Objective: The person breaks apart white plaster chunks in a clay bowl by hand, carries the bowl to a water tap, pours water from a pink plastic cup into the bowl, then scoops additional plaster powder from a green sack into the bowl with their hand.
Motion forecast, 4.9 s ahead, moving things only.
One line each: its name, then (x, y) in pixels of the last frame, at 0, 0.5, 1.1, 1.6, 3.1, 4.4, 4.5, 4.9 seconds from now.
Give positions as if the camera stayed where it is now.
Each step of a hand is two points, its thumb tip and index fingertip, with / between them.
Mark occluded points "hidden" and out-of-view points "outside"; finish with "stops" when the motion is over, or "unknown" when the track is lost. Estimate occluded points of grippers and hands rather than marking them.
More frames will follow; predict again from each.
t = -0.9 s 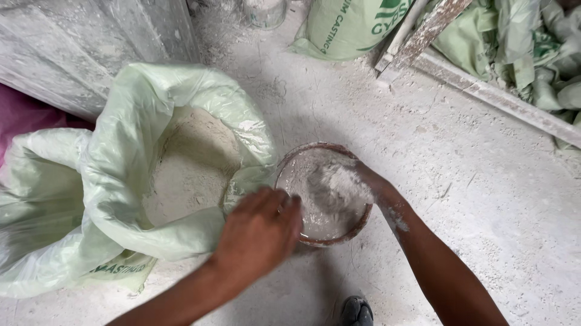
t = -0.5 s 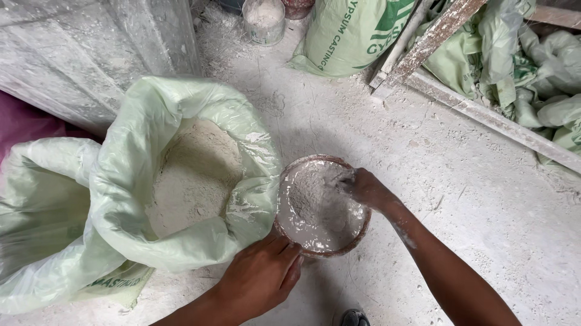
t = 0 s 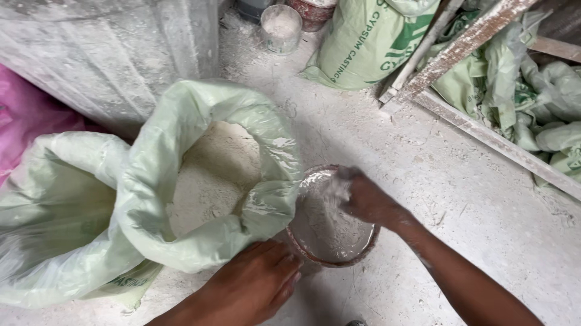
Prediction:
round brown clay bowl of plaster mix: (332, 216) (332, 216) (332, 216) (332, 216) outside outside outside outside
left hand: (292, 285)/(295, 265) (222, 223)/(221, 206) (303, 298)/(298, 287) (297, 237)/(296, 240) (563, 184)/(560, 214) outside outside outside
right hand: (327, 201)/(319, 190) (202, 194)/(203, 189) (331, 180)/(314, 189) (350, 198)/(345, 192) outside outside outside outside

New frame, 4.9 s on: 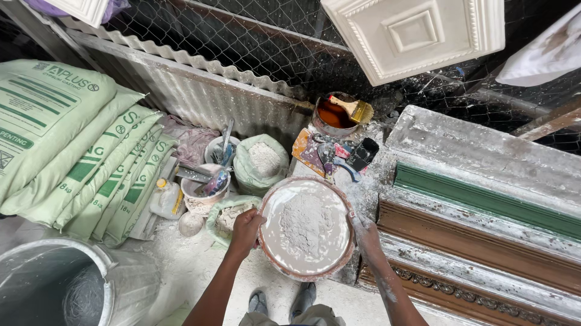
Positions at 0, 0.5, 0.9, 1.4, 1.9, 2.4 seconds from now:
left hand: (264, 216)/(263, 224) (239, 215)/(253, 221) (241, 237)/(248, 238) (251, 238)/(257, 240) (232, 277)/(227, 270) outside
right hand: (350, 215)/(343, 224) (335, 225)/(333, 214) (305, 234)/(305, 227) (328, 234)/(329, 223) (260, 275)/(257, 267) (183, 320)/(177, 318)

